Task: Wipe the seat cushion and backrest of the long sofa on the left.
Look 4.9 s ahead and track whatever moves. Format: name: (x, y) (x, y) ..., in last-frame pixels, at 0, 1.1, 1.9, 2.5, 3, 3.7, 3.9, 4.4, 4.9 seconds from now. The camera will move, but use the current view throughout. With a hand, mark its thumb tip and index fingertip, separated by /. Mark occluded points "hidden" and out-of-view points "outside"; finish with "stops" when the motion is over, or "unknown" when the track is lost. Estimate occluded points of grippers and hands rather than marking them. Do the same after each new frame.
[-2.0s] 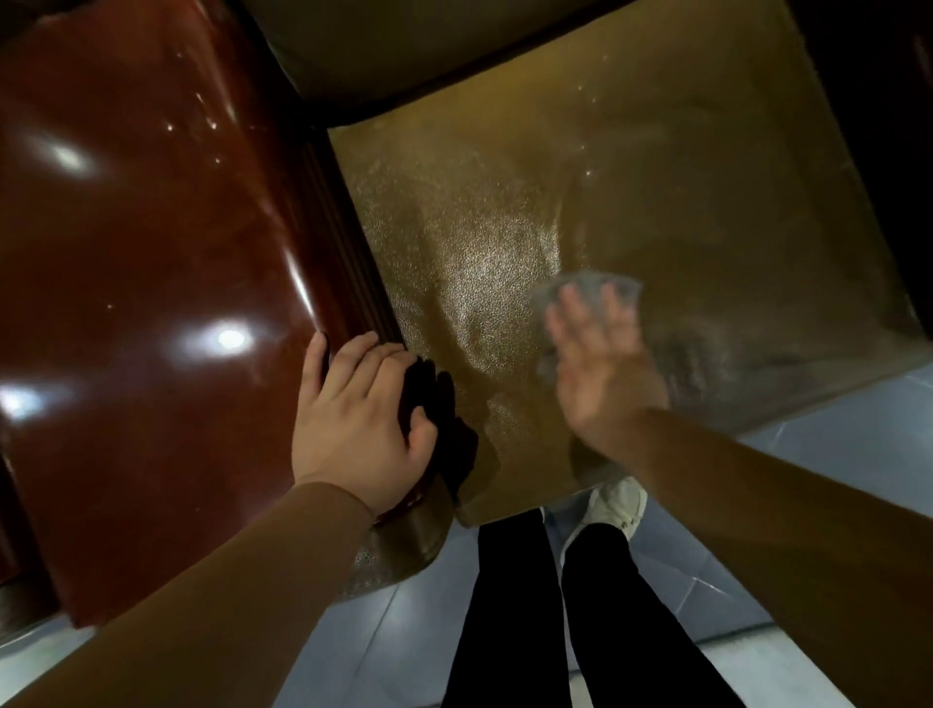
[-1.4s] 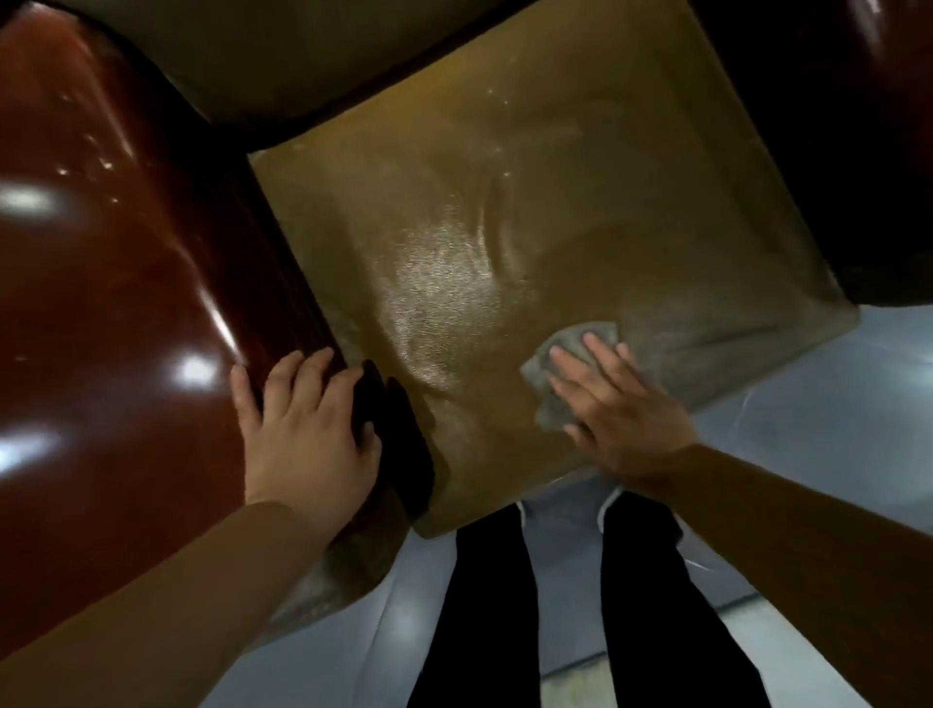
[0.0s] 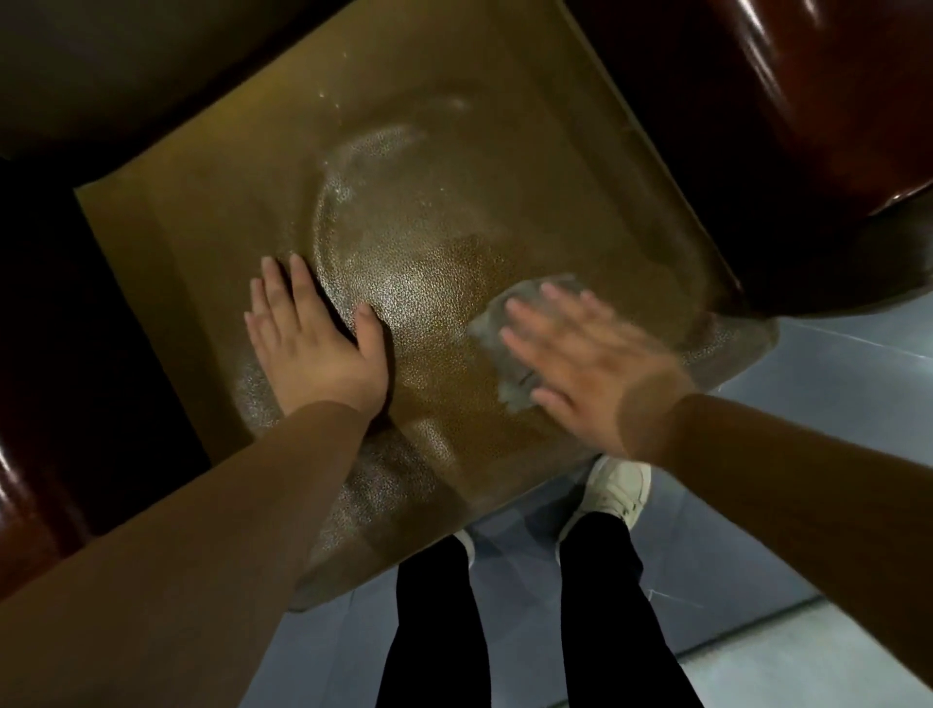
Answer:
gray cleaning cloth: (528, 333) (594, 178) (477, 148) (443, 119) (421, 75) (318, 83) outside (313, 23) (304, 59)
left hand: (353, 302)/(282, 260) (356, 309)/(288, 259) (333, 278)/(295, 221) (271, 269)/(248, 222) (258, 222)/(228, 179) (250, 165)/(217, 126) (256, 172)/(222, 133) (260, 178)/(222, 137) (260, 180)/(226, 141)
right hand: (541, 380)/(520, 315) (553, 210)/(592, 153) (465, 200)/(471, 138) (401, 142)/(429, 109) (379, 125)/(398, 72) (315, 127)/(312, 87) (316, 19)/(352, 4) (262, 65)/(298, 40) (250, 104)/(288, 72)

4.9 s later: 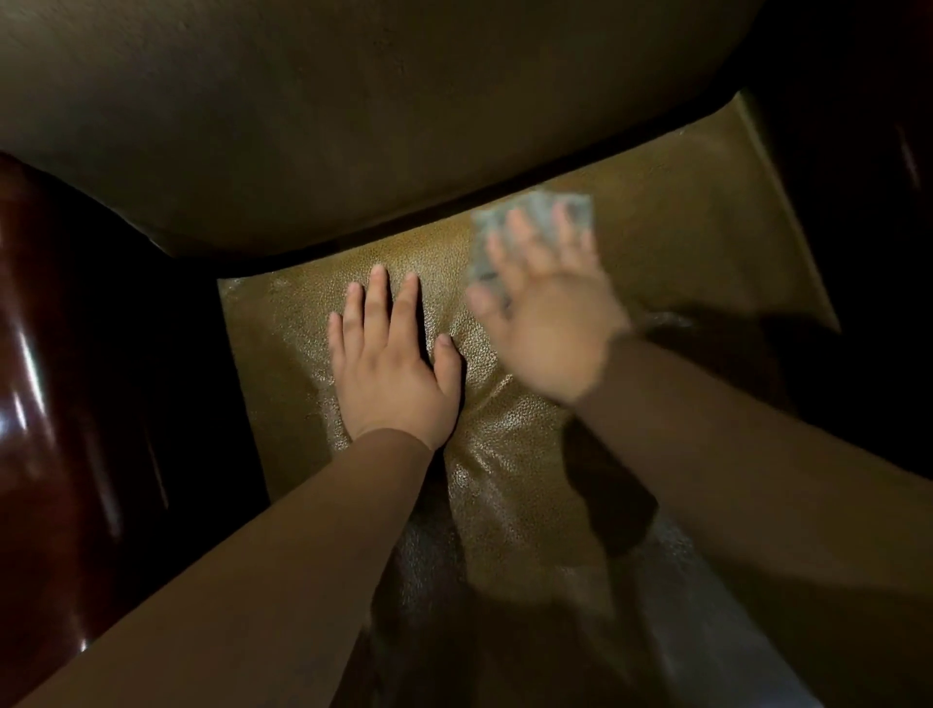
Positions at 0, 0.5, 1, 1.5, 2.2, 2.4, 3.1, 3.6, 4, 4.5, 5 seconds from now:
gray cleaning cloth: (531, 239) (617, 213) (646, 202) (700, 249) (771, 235) (769, 295) (818, 403) (827, 435) (855, 543) (591, 424) (560, 618)
left hand: (436, 336)/(403, 280) (524, 245)/(492, 202) (544, 258)/(514, 202) (543, 260)/(512, 202) (546, 254)/(515, 196) (538, 252)/(509, 195) (567, 300)/(531, 236) (577, 333)/(542, 264) (582, 423)/(564, 336) (526, 512)/(525, 421) (302, 638)/(310, 580)
right hand: (471, 286)/(493, 229) (566, 257)/(586, 199) (601, 230)/(624, 188) (641, 294)/(693, 239) (708, 263)/(751, 217) (717, 334)/(750, 278) (762, 445)/(809, 377) (764, 483)/(813, 409) (796, 574)/(834, 510) (574, 489)/(562, 416) (573, 650)/(548, 586)

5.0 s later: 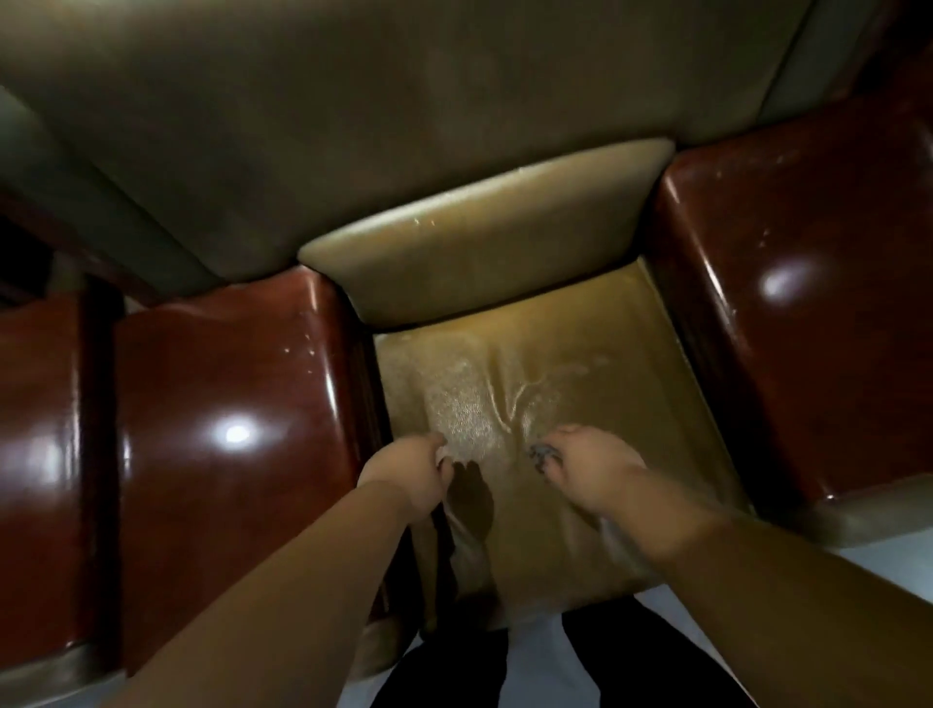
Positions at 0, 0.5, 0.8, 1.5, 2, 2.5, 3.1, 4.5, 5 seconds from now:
gray cleaning cloth: (545, 455) (543, 284) (605, 92) outside outside outside outside outside outside
left hand: (448, 454)/(442, 447) (411, 317)/(400, 289) (400, 133)/(385, 138) outside outside outside outside outside outside
right hand: (549, 459)/(541, 450) (536, 295)/(537, 291) (598, 94)/(588, 107) outside outside outside outside outside outside

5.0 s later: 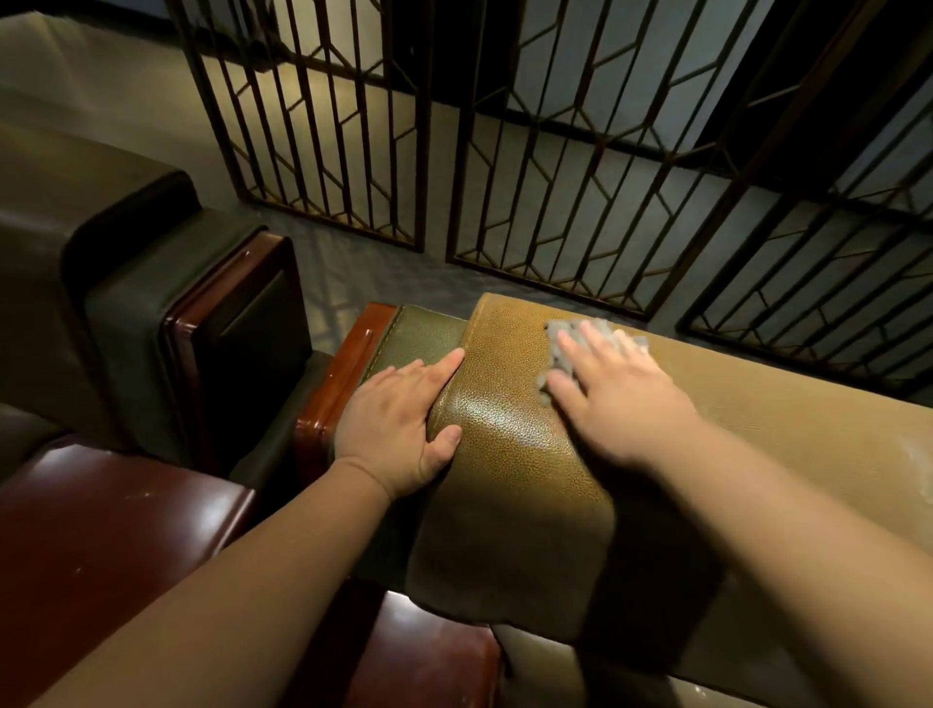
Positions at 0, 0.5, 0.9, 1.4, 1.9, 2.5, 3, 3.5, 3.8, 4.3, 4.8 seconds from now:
gray cleaning cloth: (589, 353) (632, 385) (621, 454) (666, 406) (748, 420) (787, 443) (833, 498) (836, 519) outside outside outside
left hand: (461, 421)/(454, 355) (460, 414)/(453, 351) (535, 385)/(513, 349) (580, 380)/(562, 329) (582, 379)/(563, 330) (581, 380)/(561, 334) (715, 417)/(666, 362) (722, 436)/(689, 387) (727, 435)/(693, 385) (719, 431)/(688, 384) (746, 433)/(704, 381)
right hand: (553, 373)/(563, 333) (623, 399)/(613, 359) (623, 495)/(604, 433) (676, 435)/(647, 384) (752, 451)/(724, 393) (776, 476)/(749, 416) (814, 538)/(803, 456) (829, 573)/(811, 491) outside outside outside

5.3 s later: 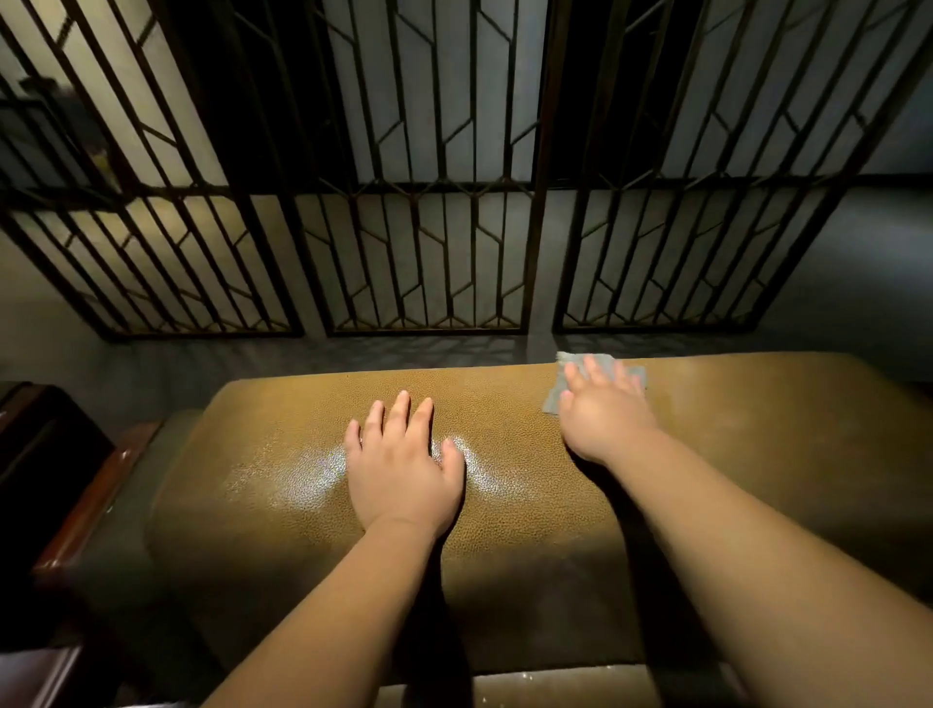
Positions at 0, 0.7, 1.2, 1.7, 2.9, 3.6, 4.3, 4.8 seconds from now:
gray cleaning cloth: (592, 381) (508, 403) (646, 466) (809, 455) (623, 390) (787, 425) (815, 469) (838, 405)
left hand: (448, 442)/(423, 407) (440, 443)/(416, 408) (436, 445)/(415, 414) (580, 439)/(554, 402) (581, 443)/(554, 410) (581, 434)/(556, 405) (696, 455)/(661, 411) (698, 453)/(665, 407)
right hand: (567, 390)/(572, 358) (500, 421)/(492, 383) (647, 496)/(629, 448) (798, 475)/(786, 428) (620, 395)/(598, 372) (764, 433)/(753, 405) (818, 509)/(792, 455) (829, 414)/(812, 381)

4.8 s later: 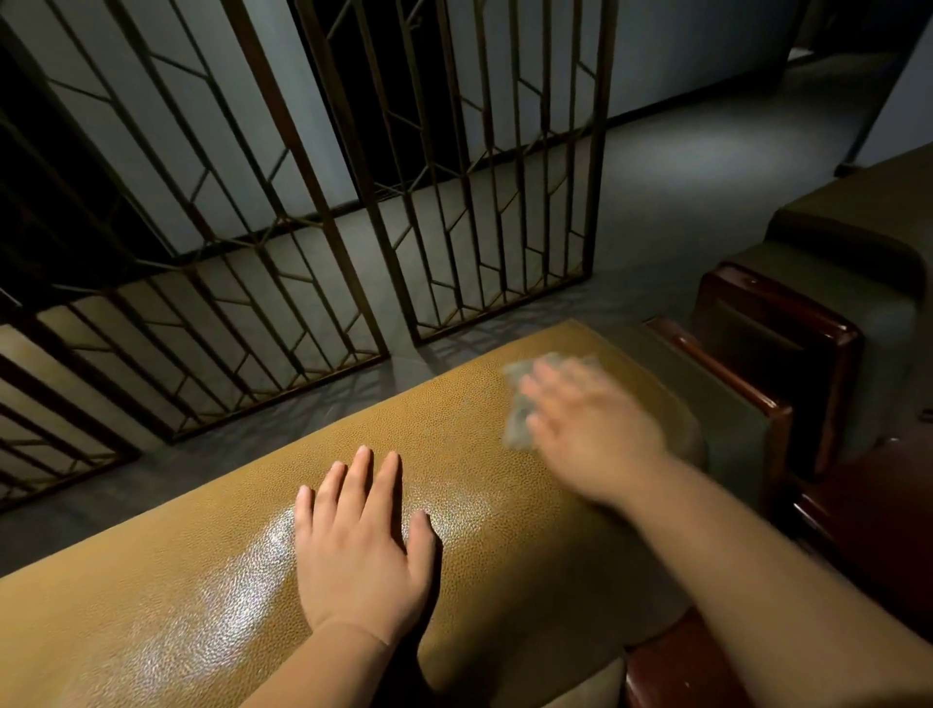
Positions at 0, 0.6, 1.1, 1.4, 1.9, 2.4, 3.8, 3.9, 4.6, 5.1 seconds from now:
gray cleaning cloth: (545, 394) (547, 333) (650, 409) (624, 473) (675, 491) (686, 511) (688, 548) (703, 559) (657, 617) (664, 614)
left hand: (415, 513)/(387, 462) (412, 511)/(382, 461) (440, 517)/(429, 457) (461, 556)/(468, 480) (471, 561)/(475, 477) (475, 557)/(477, 474) (591, 538)/(612, 450) (591, 540)/(610, 451) (589, 532)/(605, 446) (592, 529)/(609, 444)
right hand: (533, 411)/(523, 373) (527, 338)/(529, 313) (631, 427)/(655, 390) (595, 496)/(636, 445) (654, 490)/(694, 470) (662, 507)/(699, 493) (675, 540)/(705, 541) (684, 548)/(708, 547) (625, 615)/(665, 600) (625, 608)/(671, 593)

